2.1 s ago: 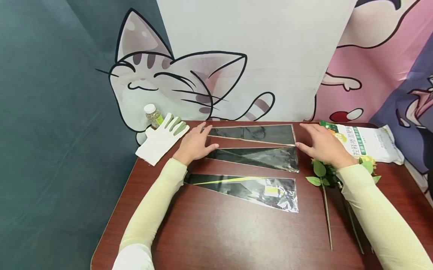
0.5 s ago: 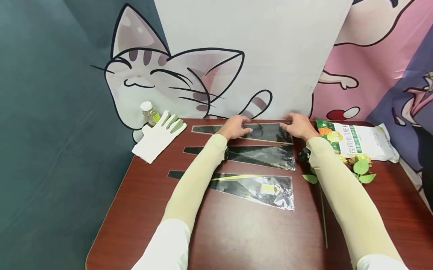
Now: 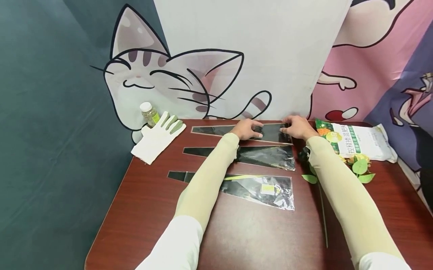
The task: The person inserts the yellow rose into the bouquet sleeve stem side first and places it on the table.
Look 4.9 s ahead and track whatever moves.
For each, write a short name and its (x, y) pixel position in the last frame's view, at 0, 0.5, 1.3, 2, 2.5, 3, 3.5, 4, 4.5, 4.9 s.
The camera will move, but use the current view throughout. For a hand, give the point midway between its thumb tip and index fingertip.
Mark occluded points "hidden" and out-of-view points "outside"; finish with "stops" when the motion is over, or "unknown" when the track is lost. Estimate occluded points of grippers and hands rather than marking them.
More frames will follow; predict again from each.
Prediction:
black and clear bouquet sleeve: (262, 133) (268, 131) (265, 130) (266, 130) (266, 129) (245, 130) stops
left hand: (263, 130) (264, 132) (264, 132) (264, 132) (267, 132) (285, 126) stops
right hand: (282, 125) (285, 127) (284, 123) (289, 132) stops

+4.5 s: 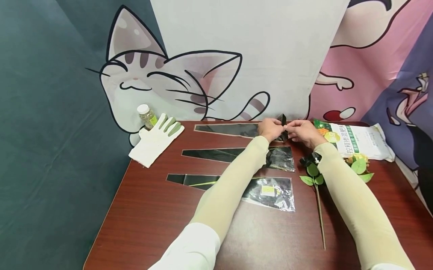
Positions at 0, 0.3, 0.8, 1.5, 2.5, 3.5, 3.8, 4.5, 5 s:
right hand: (285, 128) (286, 130) (287, 135) (288, 132) (295, 136) (319, 180) (327, 193) (314, 205) (316, 199)

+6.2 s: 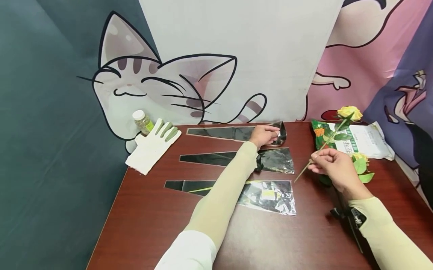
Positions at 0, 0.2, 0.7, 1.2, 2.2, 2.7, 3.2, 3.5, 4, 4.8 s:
yellow rose with stem: (329, 140) (329, 133) (334, 121) (332, 114) (323, 120) (315, 121) (310, 122) (310, 122) (308, 124) (297, 126)
right hand: (314, 157) (311, 148) (314, 131) (311, 123) (304, 125) (296, 126) (295, 126) (298, 124) (303, 124) (294, 126)

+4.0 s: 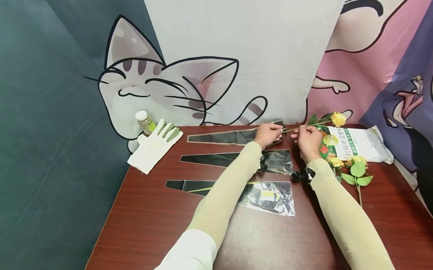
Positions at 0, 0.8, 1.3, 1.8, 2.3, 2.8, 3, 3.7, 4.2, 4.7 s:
yellow rose with stem: (308, 126) (297, 128) (291, 128) (290, 127) (291, 126) (289, 126) (287, 127) (282, 127) stops
right hand: (303, 126) (294, 128) (289, 128) (295, 125) (301, 122) (300, 124) (297, 125) (291, 127) (288, 130) (290, 125)

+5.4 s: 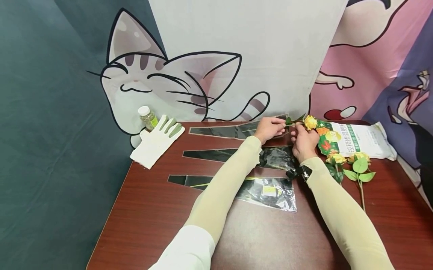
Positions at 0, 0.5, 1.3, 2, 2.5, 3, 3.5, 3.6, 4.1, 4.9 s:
yellow rose with stem: (284, 125) (280, 126) (274, 125) (272, 124) (272, 124) (272, 124) (268, 125) (267, 126) (261, 127) (252, 129)
right hand: (299, 123) (297, 123) (291, 123) (301, 120) (300, 121) (299, 120) (296, 123) (294, 125) (288, 128) (283, 128)

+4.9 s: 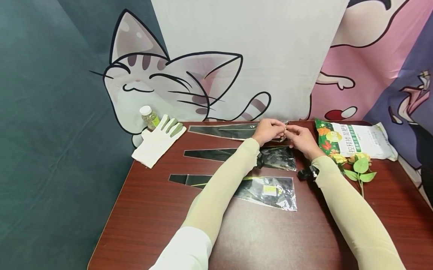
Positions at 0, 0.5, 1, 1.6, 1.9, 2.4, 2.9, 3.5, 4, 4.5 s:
yellow rose with stem: (253, 129) (252, 131) (254, 131) (268, 134) (266, 132) (263, 130) (257, 130) stops
left hand: (287, 127) (287, 127) (287, 126) (277, 122) (269, 125) (263, 126) (259, 128) (262, 139) (265, 151) (266, 158)
right hand: (284, 128) (281, 130) (285, 128) (286, 130) (285, 129) (287, 125) (295, 127) (287, 141) (283, 149) (285, 152)

